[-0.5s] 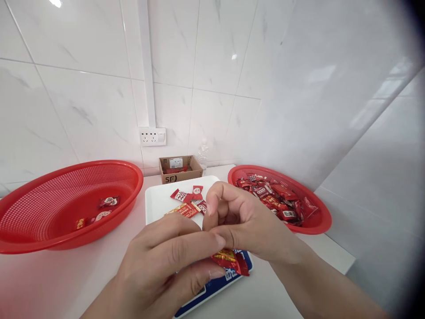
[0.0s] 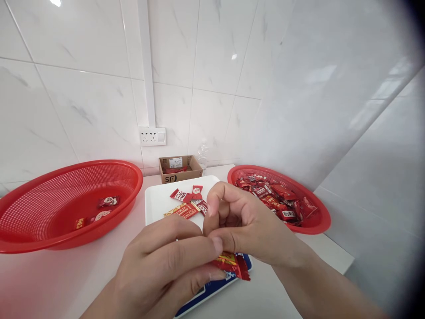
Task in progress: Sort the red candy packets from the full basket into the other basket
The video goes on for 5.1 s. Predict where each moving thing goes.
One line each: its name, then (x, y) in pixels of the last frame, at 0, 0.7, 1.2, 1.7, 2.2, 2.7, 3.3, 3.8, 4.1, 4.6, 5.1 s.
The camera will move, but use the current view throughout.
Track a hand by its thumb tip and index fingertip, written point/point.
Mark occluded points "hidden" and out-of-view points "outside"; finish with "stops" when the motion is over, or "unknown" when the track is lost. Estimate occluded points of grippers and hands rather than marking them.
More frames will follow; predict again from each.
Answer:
red candy packet with yellow label: (228, 262) (228, 264) (222, 248) (221, 250) (222, 250) (220, 248) (220, 249) (217, 244) (219, 238) (216, 245) (218, 239)
left hand: (214, 266)/(226, 253) (216, 266)/(218, 271) (198, 256)/(211, 267) (199, 265)/(211, 275) (206, 267)/(210, 276) (198, 263)/(214, 271) (187, 260)/(207, 265) (187, 257)/(205, 259) (198, 252)/(208, 262) (191, 239)/(182, 231) (194, 245)/(178, 240)
right hand: (205, 247)/(213, 218) (207, 247)/(212, 220) (232, 233)/(220, 228) (248, 250)/(234, 265) (247, 250)/(235, 259) (234, 262)/(233, 257) (235, 257)/(234, 263) (239, 265)/(234, 254) (226, 237)/(227, 244) (225, 247)/(230, 261) (220, 247)/(221, 235)

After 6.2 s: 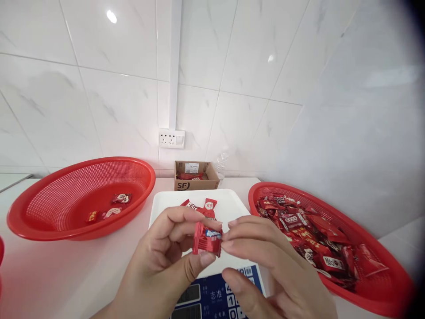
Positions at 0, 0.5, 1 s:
red candy packet with yellow label: (208, 239) (222, 254) (224, 251)
left hand: (215, 250)/(209, 224) (221, 266)/(230, 234) (237, 292)/(219, 260)
right hand: (227, 264)/(225, 257) (226, 265)/(224, 259) (235, 255)/(231, 262)

